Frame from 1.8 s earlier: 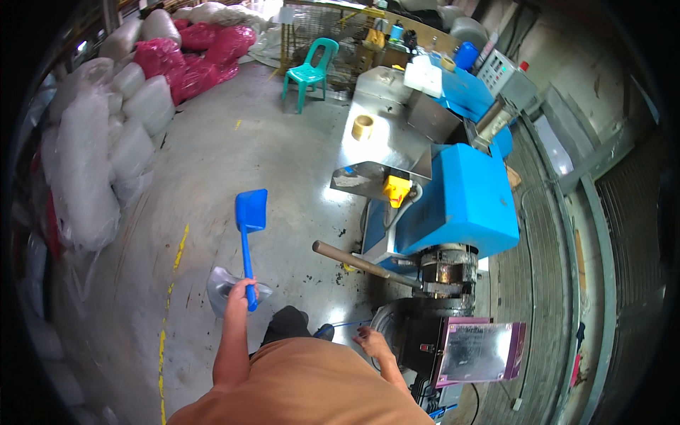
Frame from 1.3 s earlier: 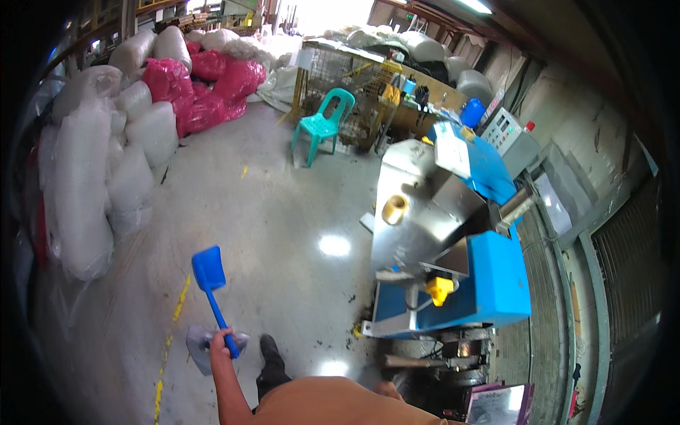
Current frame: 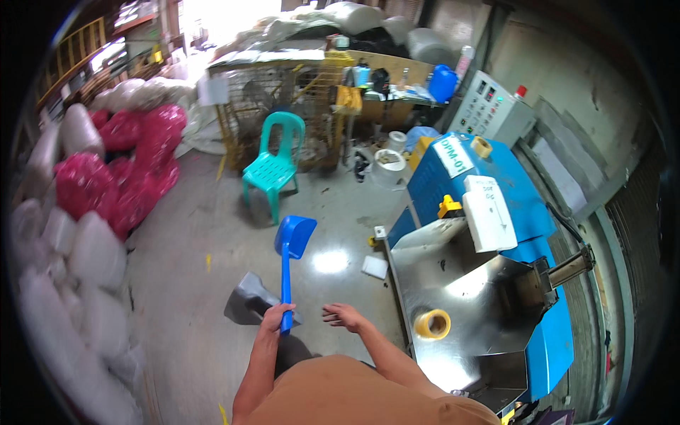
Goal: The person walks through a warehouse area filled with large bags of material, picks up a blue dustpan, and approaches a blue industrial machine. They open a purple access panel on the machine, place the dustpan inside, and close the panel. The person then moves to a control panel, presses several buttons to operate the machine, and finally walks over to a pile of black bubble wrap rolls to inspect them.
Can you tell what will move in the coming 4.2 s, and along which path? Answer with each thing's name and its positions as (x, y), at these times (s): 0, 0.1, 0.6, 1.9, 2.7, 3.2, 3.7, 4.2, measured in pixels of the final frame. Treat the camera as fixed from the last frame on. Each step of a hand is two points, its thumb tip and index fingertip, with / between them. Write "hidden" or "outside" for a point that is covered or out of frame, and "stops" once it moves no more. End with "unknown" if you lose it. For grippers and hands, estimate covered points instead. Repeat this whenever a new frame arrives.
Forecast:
blue long-handled scoop: (289, 251) (299, 225) (355, 170) (436, 126) (458, 127) (440, 126) (431, 130) (436, 133)
grey cut-jug scoop: (251, 303) (260, 268) (316, 167) (407, 118) (437, 135) (448, 137) stops
left hand: (293, 306)/(292, 306) (299, 279)/(300, 279) (336, 200)/(334, 204) (399, 129)/(402, 131) (434, 149)/(436, 150) (417, 158)/(417, 160) (396, 151)/(393, 153) (403, 144)/(400, 146)
right hand: (327, 306)/(324, 309) (315, 271)/(310, 278) (331, 193)/(331, 198) (435, 151)/(433, 154) (459, 157)/(460, 162) (450, 157)/(451, 159) (440, 159)/(441, 163) (442, 160)/(448, 164)

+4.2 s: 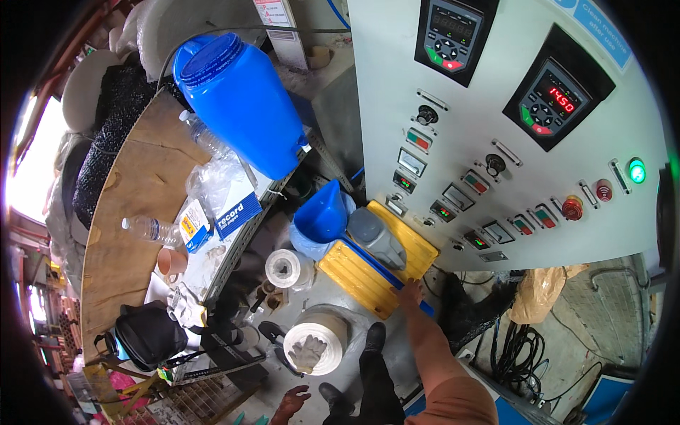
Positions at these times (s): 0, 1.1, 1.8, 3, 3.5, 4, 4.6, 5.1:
left hand: (310, 396)/(309, 389) (292, 389)/(291, 383) (296, 388)/(297, 381) (298, 390)/(297, 381) (430, 293)/(422, 270) (472, 255)/(454, 231) (473, 256)/(459, 236) (477, 257)/(461, 231)
right hand: (395, 289)/(411, 281) (490, 255)/(516, 225) (495, 243)/(534, 215) (391, 242)/(407, 201) unknown

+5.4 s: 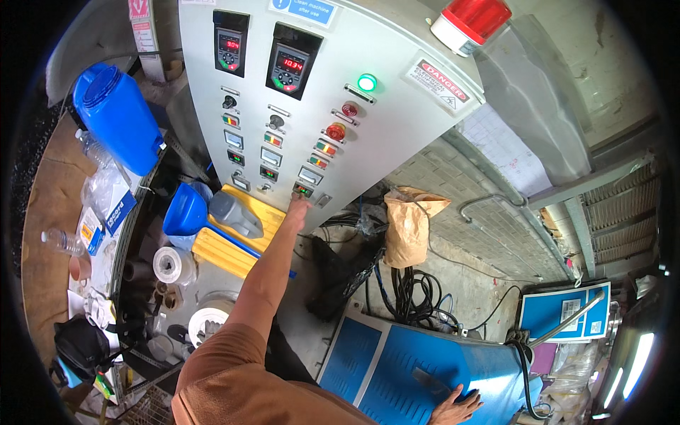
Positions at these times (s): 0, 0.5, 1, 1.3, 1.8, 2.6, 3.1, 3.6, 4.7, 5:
left hand: (311, 206)/(298, 189) (309, 205)/(295, 190) (308, 205)/(295, 188) (308, 206)/(297, 189) (306, 204)/(292, 191) (305, 203)/(293, 193) (298, 205)/(285, 187) (293, 218)/(277, 200) (299, 220)/(287, 200) (303, 205)/(287, 190)

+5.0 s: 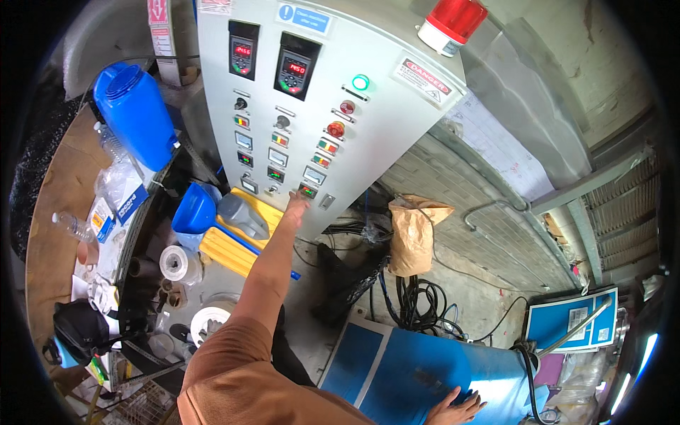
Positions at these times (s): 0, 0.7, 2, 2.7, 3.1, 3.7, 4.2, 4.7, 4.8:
left hand: (309, 206)/(295, 192) (303, 201)/(302, 197) (258, 397)/(267, 396) outside outside outside outside outside outside
right hand: (458, 389)/(479, 393) (458, 390)/(479, 394) outside outside outside outside outside outside outside

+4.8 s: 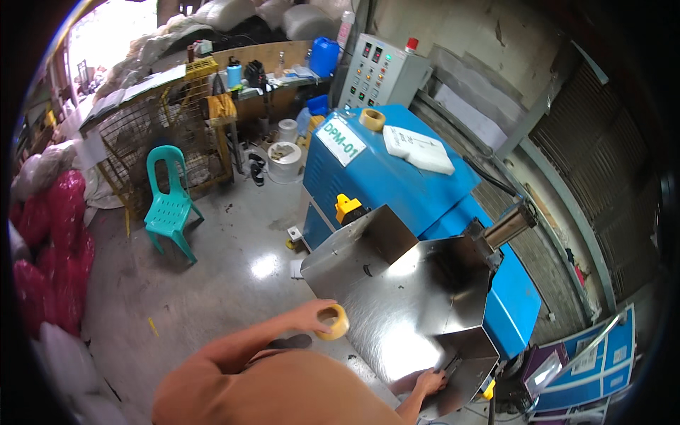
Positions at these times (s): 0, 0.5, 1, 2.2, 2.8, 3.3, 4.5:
roll of packing tape: (331, 322) (251, 299) (204, 215) (201, 98) (250, 91) (296, 97) (287, 74)
scissors and hand tools bunch: (450, 369) (410, 342) (286, 213) (226, 99) (257, 97) (296, 106) (272, 75)
left hand: (329, 331)/(336, 304) (249, 301)/(248, 286) (200, 225)/(204, 205) (202, 111)/(202, 96) (222, 90)/(229, 82) (205, 112)/(207, 118) (196, 159)/(195, 168)
right hand: (434, 370)/(442, 373) (415, 341)/(418, 337) (298, 211)/(305, 198) (221, 102)/(226, 104) (257, 94)/(260, 96) (302, 100)/(302, 103) (273, 74)/(277, 70)

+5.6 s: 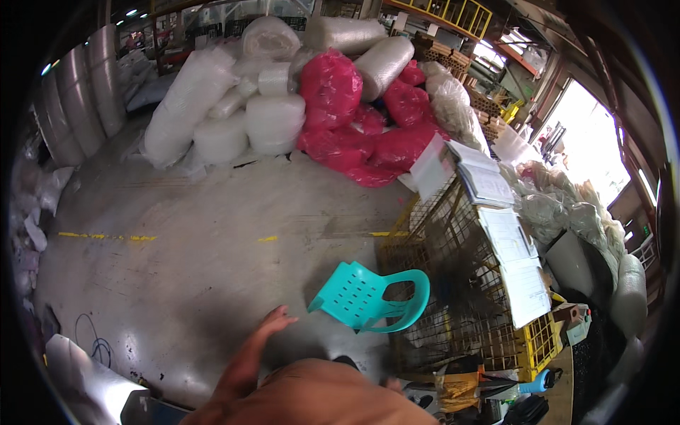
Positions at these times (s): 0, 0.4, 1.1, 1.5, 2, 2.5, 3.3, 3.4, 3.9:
left hand: (294, 321)/(282, 308) (261, 284)/(255, 279) (179, 178)/(209, 167) (212, 134)/(239, 134) (260, 141)/(259, 145) (268, 163)/(265, 166) (389, 130)/(386, 137) (393, 134)/(388, 140) (402, 140)/(390, 140)
right hand: (381, 380)/(380, 377) (351, 327)/(348, 325) (321, 179)/(305, 187) (321, 124)/(299, 125) (350, 146)/(347, 148) (388, 163)/(387, 164) (360, 211)/(358, 211) (365, 210)/(363, 210) (428, 196)/(426, 196)

